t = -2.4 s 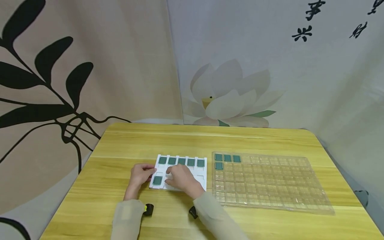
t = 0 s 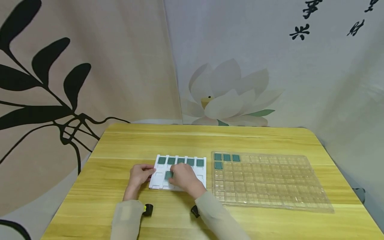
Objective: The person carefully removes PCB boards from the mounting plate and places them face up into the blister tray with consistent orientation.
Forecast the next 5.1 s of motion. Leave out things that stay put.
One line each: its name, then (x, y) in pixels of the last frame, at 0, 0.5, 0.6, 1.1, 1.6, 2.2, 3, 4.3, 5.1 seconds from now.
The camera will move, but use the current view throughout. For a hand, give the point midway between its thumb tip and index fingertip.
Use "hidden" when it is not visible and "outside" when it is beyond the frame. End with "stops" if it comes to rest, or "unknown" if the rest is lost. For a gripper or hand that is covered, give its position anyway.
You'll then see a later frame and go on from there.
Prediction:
green square PCB: (169, 175) (179, 173) (182, 172) (200, 164) (217, 161) (227, 163) (228, 166) hidden (228, 166)
right hand: (167, 177) (176, 173) (179, 173) (197, 165) (213, 162) (223, 164) (225, 165) (203, 162) (196, 163)

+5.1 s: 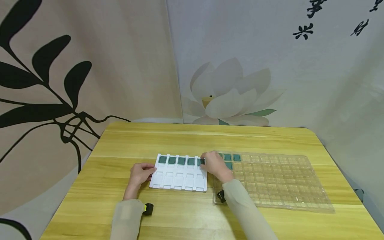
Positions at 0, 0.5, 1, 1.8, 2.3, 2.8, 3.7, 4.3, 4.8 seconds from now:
green square PCB: (201, 162) (202, 162) (210, 160) (227, 163) (237, 164) stops
right hand: (197, 163) (198, 162) (206, 161) (222, 164) (233, 165) (235, 165) (226, 163) (207, 162) (193, 163)

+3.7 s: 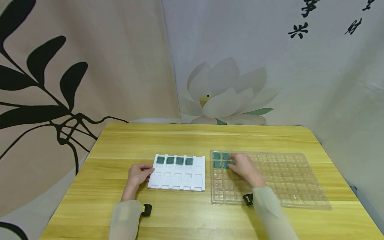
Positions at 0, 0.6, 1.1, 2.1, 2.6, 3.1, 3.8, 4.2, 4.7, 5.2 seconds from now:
green square PCB: (189, 161) (189, 161) (189, 161) (189, 161) (190, 160) (198, 159) (211, 162) (215, 165) (217, 171) (218, 172)
right hand: (224, 162) (205, 162) (191, 163) (187, 162) (187, 162) (195, 160) (208, 164) (211, 166) (214, 172) (214, 173)

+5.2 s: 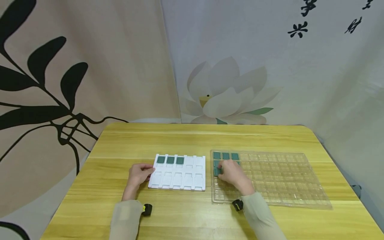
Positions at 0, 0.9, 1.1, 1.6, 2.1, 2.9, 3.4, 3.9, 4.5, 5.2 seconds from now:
green square PCB: (180, 161) (180, 161) (180, 161) (180, 161) (180, 160) (180, 160) (185, 160) (194, 161) (214, 163) (227, 171)
right hand: (214, 173) (201, 164) (196, 163) (183, 159) (177, 160) (178, 162) (182, 161) (191, 162) (210, 165) (223, 172)

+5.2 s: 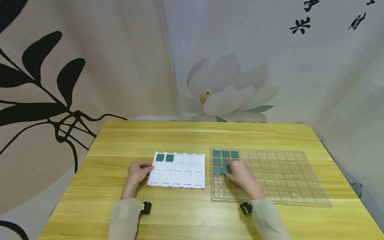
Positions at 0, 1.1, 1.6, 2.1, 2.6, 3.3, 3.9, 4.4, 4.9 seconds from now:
right hand: (223, 171) (224, 172) (219, 169) (203, 161) (188, 159) (170, 158) stops

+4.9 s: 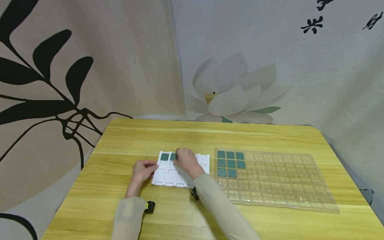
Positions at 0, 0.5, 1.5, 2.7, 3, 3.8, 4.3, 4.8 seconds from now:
green square PCB: (175, 157) (182, 156) (205, 158) (239, 169) (243, 172) stops
right hand: (173, 160) (179, 158) (202, 160) (236, 169) (240, 172) (238, 172) (222, 167) (202, 163)

